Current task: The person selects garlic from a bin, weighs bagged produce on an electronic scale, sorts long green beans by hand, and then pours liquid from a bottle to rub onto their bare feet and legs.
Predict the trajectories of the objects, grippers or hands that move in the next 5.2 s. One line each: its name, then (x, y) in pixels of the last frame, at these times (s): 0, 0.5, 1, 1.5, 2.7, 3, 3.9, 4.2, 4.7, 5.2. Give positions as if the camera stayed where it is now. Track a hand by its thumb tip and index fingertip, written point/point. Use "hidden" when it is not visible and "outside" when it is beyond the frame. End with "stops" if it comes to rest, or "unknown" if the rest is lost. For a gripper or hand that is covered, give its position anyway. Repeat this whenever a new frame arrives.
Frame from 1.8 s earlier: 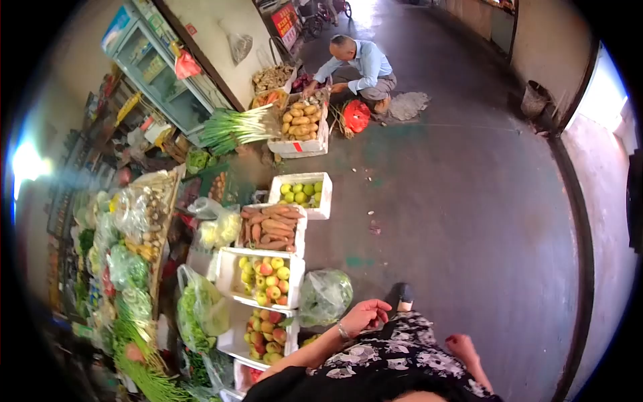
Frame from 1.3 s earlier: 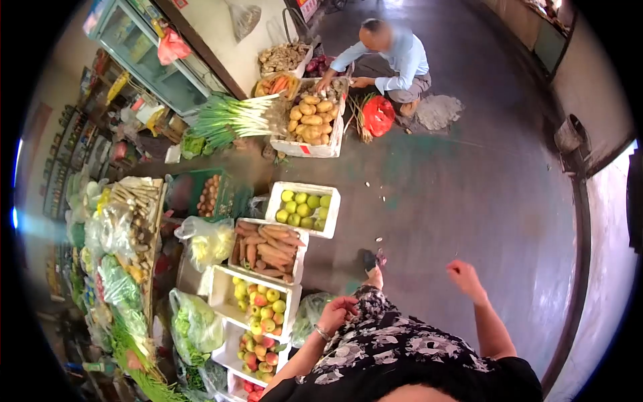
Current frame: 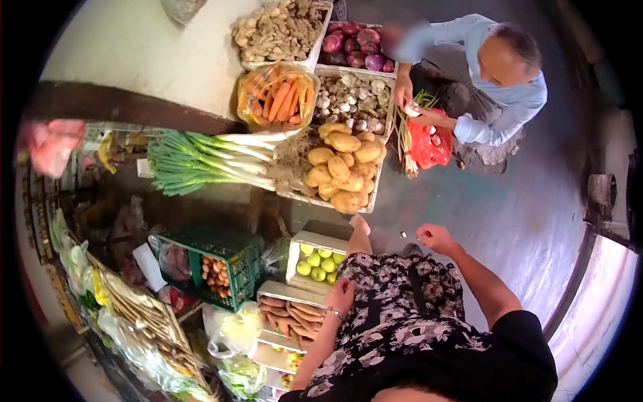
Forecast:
left hand: (354, 282)/(350, 284) (369, 215)/(366, 217) (377, 195)/(376, 198) (381, 197)/(380, 200) stops
right hand: (420, 236)/(420, 233) (353, 122)/(349, 115) (319, 96)/(313, 90) (350, 105)/(347, 105) (350, 107)/(344, 104) (327, 102)/(333, 101) (337, 102)/(327, 99) (336, 108)/(333, 103) (342, 100)/(344, 98) (322, 112)/(313, 106)

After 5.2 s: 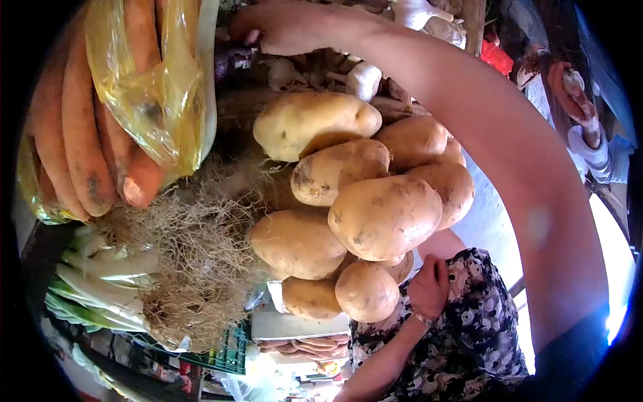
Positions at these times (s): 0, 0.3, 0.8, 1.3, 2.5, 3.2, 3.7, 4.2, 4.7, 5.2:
left hand: (442, 260)/(438, 263) (443, 260)/(438, 262) (442, 262)/(438, 262) (443, 262)/(439, 263) (443, 262)/(437, 263) (445, 261)/(438, 261) (447, 261)/(440, 261) (449, 261)/(442, 261) (453, 259)/(444, 260) (456, 256)/(449, 259)
right hand: (252, 45)/(220, 34) (239, 45)/(215, 26) (231, 50)/(202, 40) (233, 52)/(231, 42) outside outside outside outside outside (335, 18)/outside

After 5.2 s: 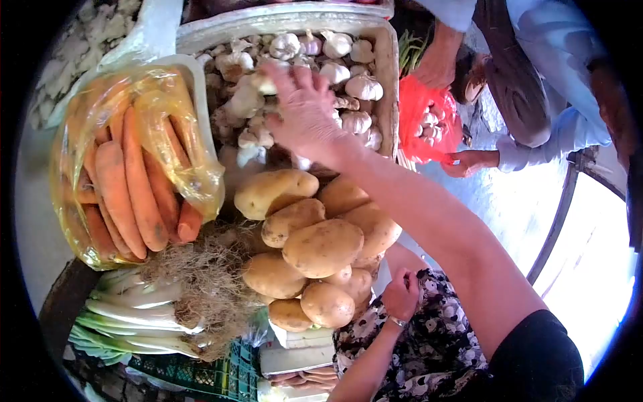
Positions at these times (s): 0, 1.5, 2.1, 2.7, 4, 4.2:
white garlic bulb: (364, 87) (363, 98) (386, 108) (376, 108) hidden hidden
right hand: (273, 116)/(268, 66) (359, 122)/(366, 66) (399, 117)/(405, 84) (415, 148)/(416, 132) (423, 95)/(392, 98) (421, 97)/(393, 91)

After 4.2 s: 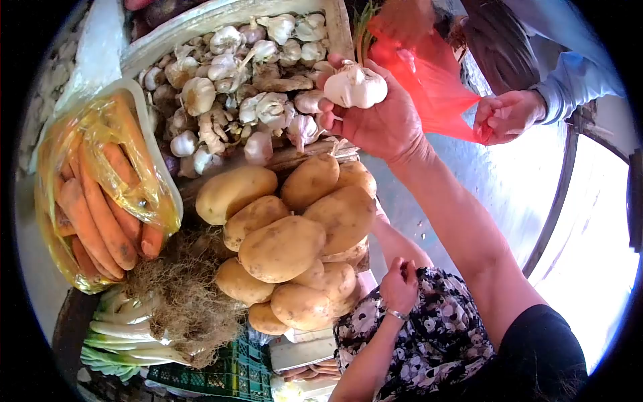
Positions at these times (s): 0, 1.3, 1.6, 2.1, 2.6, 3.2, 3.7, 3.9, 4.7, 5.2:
red plastic bag of garlic: (430, 82) (430, 82) (430, 82) (430, 82) (458, 274) (507, 283) (505, 231) (491, 227) (418, 296) (386, 364)
white garlic bulb: (355, 86) (420, 70) hidden hidden hidden hidden hidden hidden hidden hidden
left hand: (412, 261)/(406, 265) (414, 259)/(407, 262) (414, 260)/(405, 267) (408, 267)/(402, 269) (376, 358)/(373, 356) (385, 371)/(385, 366) (450, 355)/(448, 353) (462, 351)/(460, 350) (464, 366)/(462, 365) (481, 332)/(481, 329)
right hand: (373, 60)/(334, 59) (452, 72)/(412, 62) (428, 95)/(413, 86) (483, 194)/(481, 177) (479, 275)/(480, 257) (497, 281)/(491, 264) (526, 257)/(511, 243) (524, 260)/(508, 246) (443, 317)/(434, 312) (398, 379)/(400, 376)

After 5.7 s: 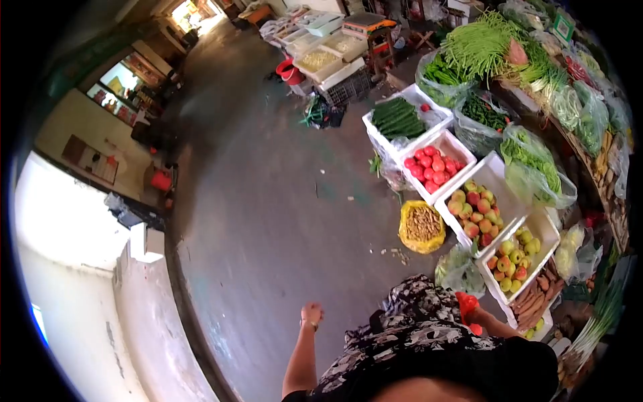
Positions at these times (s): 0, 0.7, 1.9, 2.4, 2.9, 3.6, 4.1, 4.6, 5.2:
red plastic bag of garlic: (466, 310) (412, 166) (365, 14) (362, 9) (366, 18) stops
left hand: (318, 305)/(322, 306) (298, 243)/(300, 243) (323, 53)/(326, 53) (357, 18)/(350, 13) (369, 17)/(361, 10) (392, 22)/(390, 25) (415, 25)/(410, 30) (423, 23)/(418, 30) (424, 24)/(419, 30)
right hand: (460, 317)/(459, 305) (411, 167)/(410, 164) (363, 6)/(362, 7) (362, 1)/(362, 2) (374, 6)/(368, 4) (389, 14)/(390, 14) (379, 15)/(380, 19) (375, 17)/(375, 20) (412, 20)/(407, 20)

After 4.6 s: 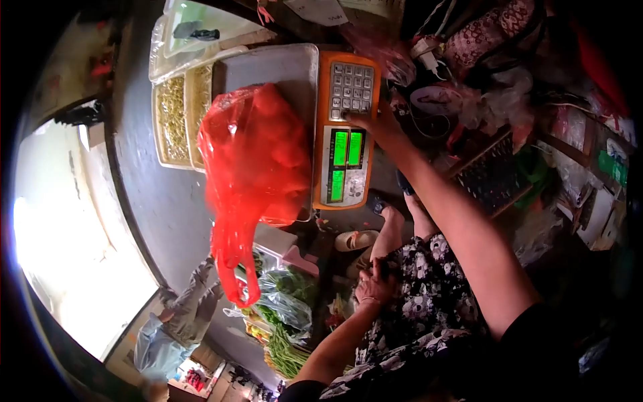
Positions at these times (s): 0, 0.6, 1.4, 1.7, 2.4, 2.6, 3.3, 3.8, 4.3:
red plastic bag of garlic: (256, 159) (256, 159) (256, 159) (256, 159) (256, 159) (256, 159) (250, 157) (259, 145) (255, 151)
left hand: (393, 278)/(374, 259) (396, 278)/(377, 261) (398, 281)/(383, 266) (396, 287)/(386, 271) (384, 282)/(376, 268) (368, 284)/(347, 269) (342, 335)/(334, 328) (295, 337)/(295, 329) (283, 338)/(284, 330)
right hand: (347, 116)/(359, 97) (411, 239)/(423, 207) (403, 277)/(407, 253) (394, 282)/(398, 258) (373, 279)/(371, 258) (371, 271)/(360, 247) (227, 269)/(197, 263) (193, 247)/(191, 215) (181, 250)/(176, 226)

